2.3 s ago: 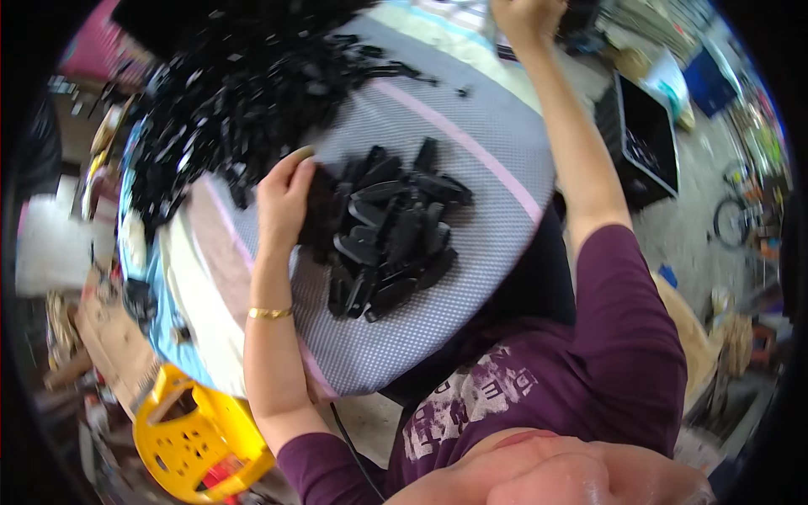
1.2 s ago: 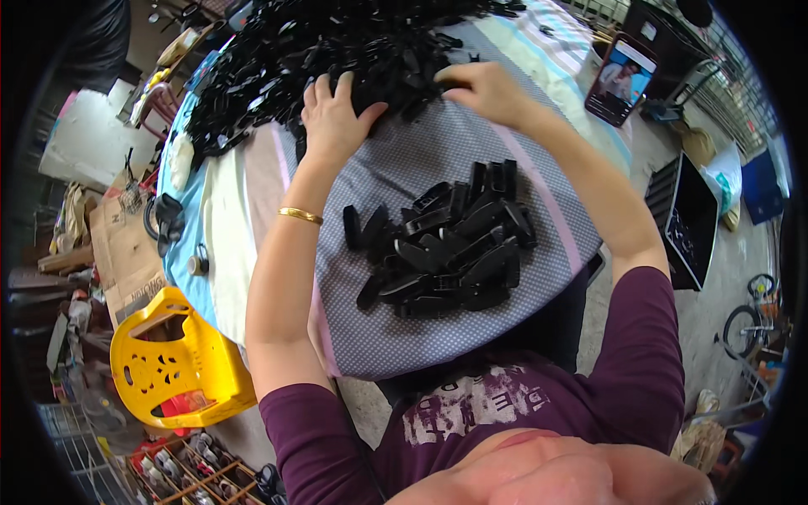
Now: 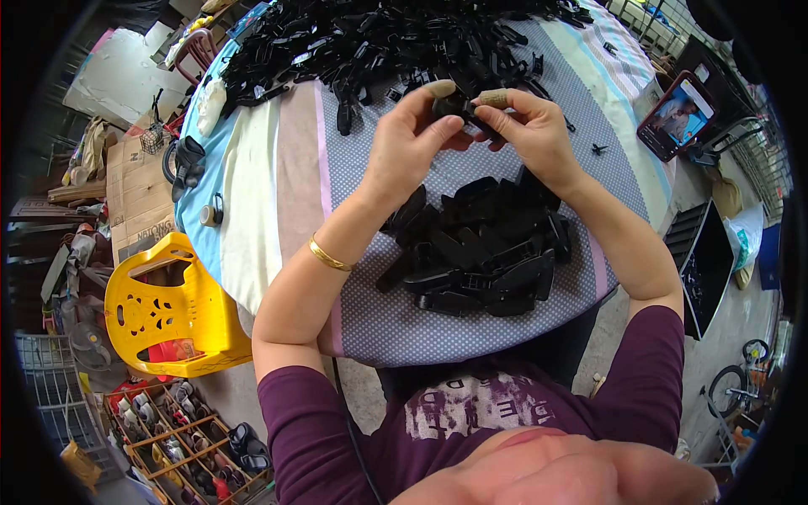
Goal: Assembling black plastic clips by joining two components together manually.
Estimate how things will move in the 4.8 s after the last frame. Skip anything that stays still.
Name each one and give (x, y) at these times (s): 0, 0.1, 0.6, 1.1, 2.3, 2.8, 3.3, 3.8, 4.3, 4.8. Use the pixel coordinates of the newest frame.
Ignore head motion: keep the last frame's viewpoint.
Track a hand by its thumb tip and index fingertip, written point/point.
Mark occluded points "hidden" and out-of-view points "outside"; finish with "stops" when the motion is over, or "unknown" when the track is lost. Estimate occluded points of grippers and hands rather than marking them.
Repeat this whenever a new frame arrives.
black plastic clip lever: (444, 107) (445, 108) (457, 120) (459, 117) hidden hidden hidden hidden hidden hidden
black plastic clip body: (481, 121) (485, 119) (480, 132) (479, 129) (462, 132) (453, 158) (478, 159) (472, 171) (467, 178) (467, 178)
black plastic clip lever: hidden hidden hidden hidden hidden hidden hidden hidden (406, 115) (438, 107)
black plastic clip body: hidden hidden hidden hidden hidden hidden hidden hidden (534, 81) (504, 78)
left hand: (458, 120)/(453, 88) (459, 124)/(456, 101) (467, 136)/(466, 112) (458, 120)/(453, 96) (457, 110)/(461, 99) (450, 124)/(456, 113) (486, 139)/(484, 127) (475, 188)/(478, 159) (425, 124)/(397, 103) (444, 121)/(442, 101)
right hand: (483, 112)/(471, 101) (483, 111)/(474, 99) (477, 120)/(467, 108) (480, 117)/(471, 107) (646, 174)/(635, 127) (571, 159)/(518, 90) (531, 166)/(472, 90) (492, 99)/(479, 82) (534, 91)/(540, 83) (493, 99)/(481, 75)

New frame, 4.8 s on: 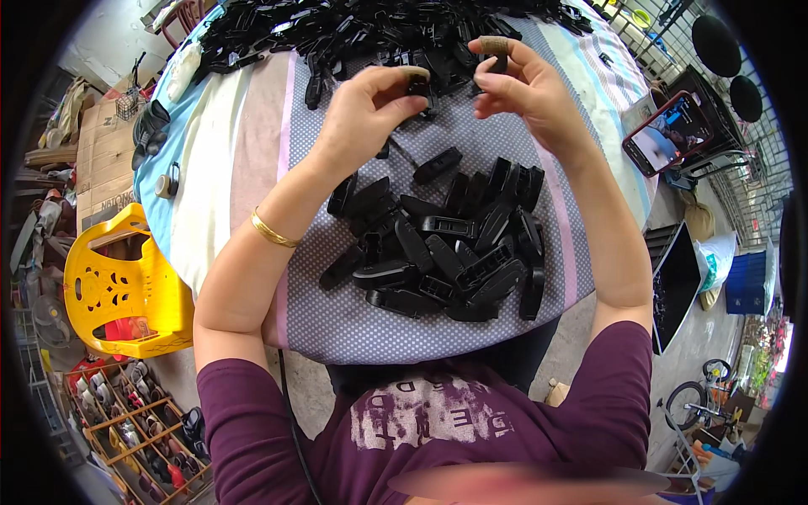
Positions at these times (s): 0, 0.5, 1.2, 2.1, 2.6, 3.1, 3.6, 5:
black plastic clip body: (494, 66) (446, 95) (441, 94) hidden hidden hidden hidden hidden
black plastic clip body: hidden hidden hidden hidden hidden hidden (451, 80) (438, 111)
left hand: (421, 102)/(422, 82) (421, 95)/(437, 77) (433, 102)/(436, 77) (473, 181)/(470, 157) (408, 89)/(415, 70) (409, 80)/(419, 77) (426, 97)/(441, 77) (425, 99)/(436, 69)
right hand: (478, 86)/(469, 61) (460, 92)/(448, 79) (445, 100)/(445, 91) (510, 76)/(506, 59) (473, 114)/(463, 80) (471, 104)/(465, 79) (451, 99)/(445, 66) (430, 132)/(436, 113)

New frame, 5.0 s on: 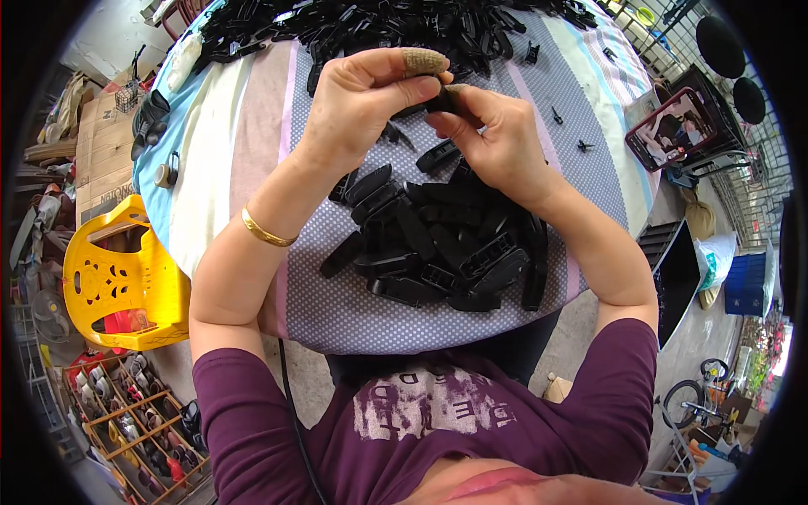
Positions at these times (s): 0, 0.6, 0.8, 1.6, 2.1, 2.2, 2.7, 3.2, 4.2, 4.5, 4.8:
black plastic clip body: hidden (373, 122) (377, 117) (401, 88) (403, 83) (411, 75) (404, 93) (404, 106) (410, 164) stops
black plastic clip lever: hidden hidden hidden hidden hidden hidden hidden hidden hidden (400, 110) (354, 112)
left hand: (429, 88)/(441, 59) (441, 260)/(474, 222) (418, 186)/(427, 158) (403, 96)/(395, 78) (377, 89)/(383, 61) (381, 92)/(381, 65) (394, 96)/(392, 64) (389, 112)/(401, 74) (415, 125)/(407, 113) (403, 114)/(399, 91) (351, 118)/(360, 97)
right hand: (433, 122)/(439, 103) (393, 133)/(399, 108) (406, 127)/(403, 112) (425, 97)/(404, 71) (418, 102)/(405, 72) (420, 101)/(411, 70) (414, 109)/(417, 83) (399, 134)/(395, 117) (439, 95)/(440, 81) (488, 52)/(483, 40) (443, 59)/(428, 49)

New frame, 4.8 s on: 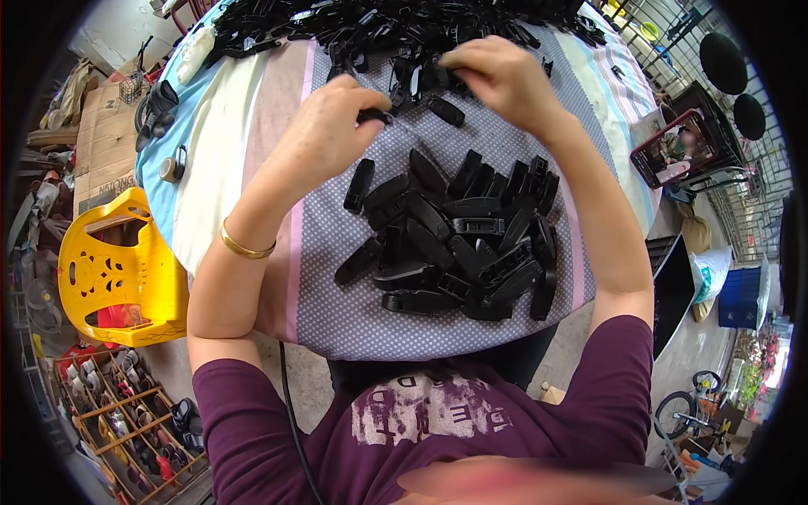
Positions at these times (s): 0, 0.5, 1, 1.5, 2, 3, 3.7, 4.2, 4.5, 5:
black plastic clip lever: (374, 116) (402, 109) (405, 94) (400, 86) hidden hidden hidden hidden hidden hidden
black plastic clip body: (447, 76) (427, 94) (424, 87) (420, 103) (411, 105) (424, 173) (424, 173) (424, 173) hidden hidden
black plastic clip body: hidden hidden hidden hidden hidden (432, 81) (423, 92) (410, 101) hidden hidden
left hand: (371, 122)/(380, 102) (406, 117)/(408, 95) (399, 100)/(398, 77) (400, 94)/(403, 70) (399, 100)/(410, 74) (411, 91)/(411, 69) (403, 89)/(406, 65) (397, 90)/(410, 74) (444, 189)/(452, 163) (441, 134)/(456, 113)
right hand: (464, 69)/(450, 58) (436, 98)/(440, 88) (427, 104)/(427, 79) (418, 112)/(418, 85) (412, 133)/(415, 111) (444, 95)/(434, 67) (424, 107)/(424, 78) (413, 135)/(414, 114) (438, 77)/(427, 58) (475, 54)/(465, 47)

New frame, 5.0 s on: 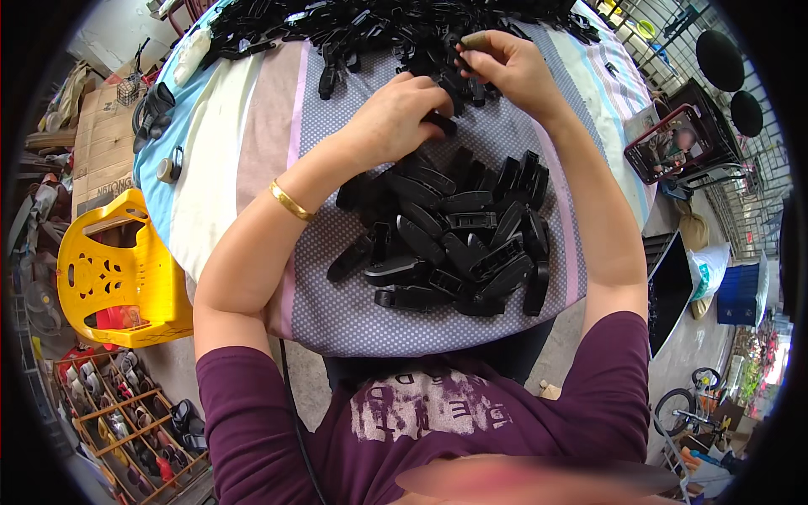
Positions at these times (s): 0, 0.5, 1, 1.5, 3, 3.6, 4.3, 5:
black plastic clip lever: (441, 122) (405, 62) (400, 60) hidden hidden hidden hidden hidden
black plastic clip body: (465, 57) (428, 71) (423, 72) (418, 83) (435, 159) (435, 159) (435, 159) hidden
black plastic clip lever: hidden hidden hidden hidden (391, 79) (413, 78) hidden hidden
black plastic clip body: hidden hidden hidden hidden (465, 63) (435, 81) (416, 73) (417, 163)
left hand: (433, 132)/(448, 111) (408, 77)/(403, 52) (405, 68)/(408, 50) (404, 71)/(417, 54) (409, 91)/(411, 64) (410, 77)/(406, 33) (394, 61)/(408, 35) (443, 131)/(441, 119)
right hand: (466, 53)/(457, 47) (439, 69)/(424, 67) (424, 83)/(424, 68) (411, 106)/(406, 92) (460, 57)/(460, 44) (433, 67)/(422, 62) (410, 104)/(414, 102) (509, 56)/(507, 54)

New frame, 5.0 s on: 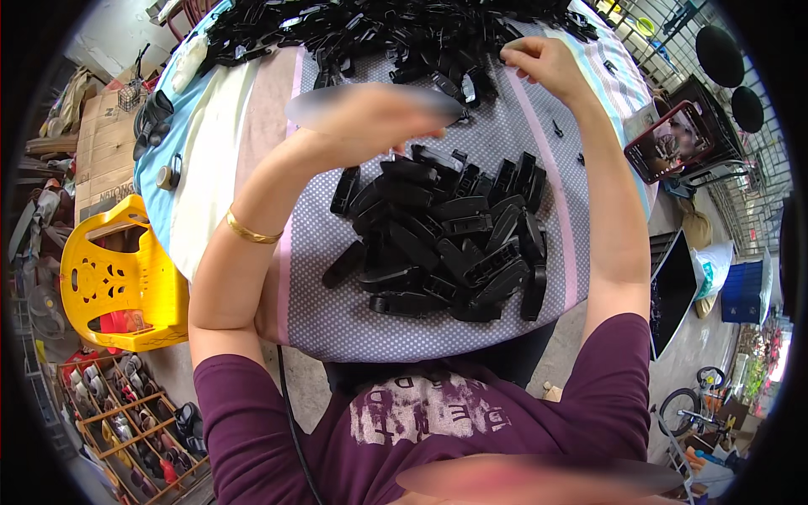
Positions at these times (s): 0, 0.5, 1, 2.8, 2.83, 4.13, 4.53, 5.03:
black plastic clip body: hidden (436, 79) (426, 66) (431, 147) stops
black plastic clip body: hidden hidden hidden hidden hidden (451, 66) (440, 73) (432, 72)
left hand: (434, 134)/(433, 122) (405, 82)/(401, 69) (410, 93)/(407, 66) (435, 110)/(442, 91) (444, 124)/(450, 103) (403, 61)/(405, 51) (409, 75)/(405, 38) (404, 61)/(406, 37)
right hand: (503, 55)/(501, 53) (442, 125)/(432, 105) (423, 74)/(419, 52) (486, 46)/(486, 28) (491, 51)/(493, 30) (461, 59)/(442, 34) (438, 57)/(426, 60) (419, 74)/(422, 65)

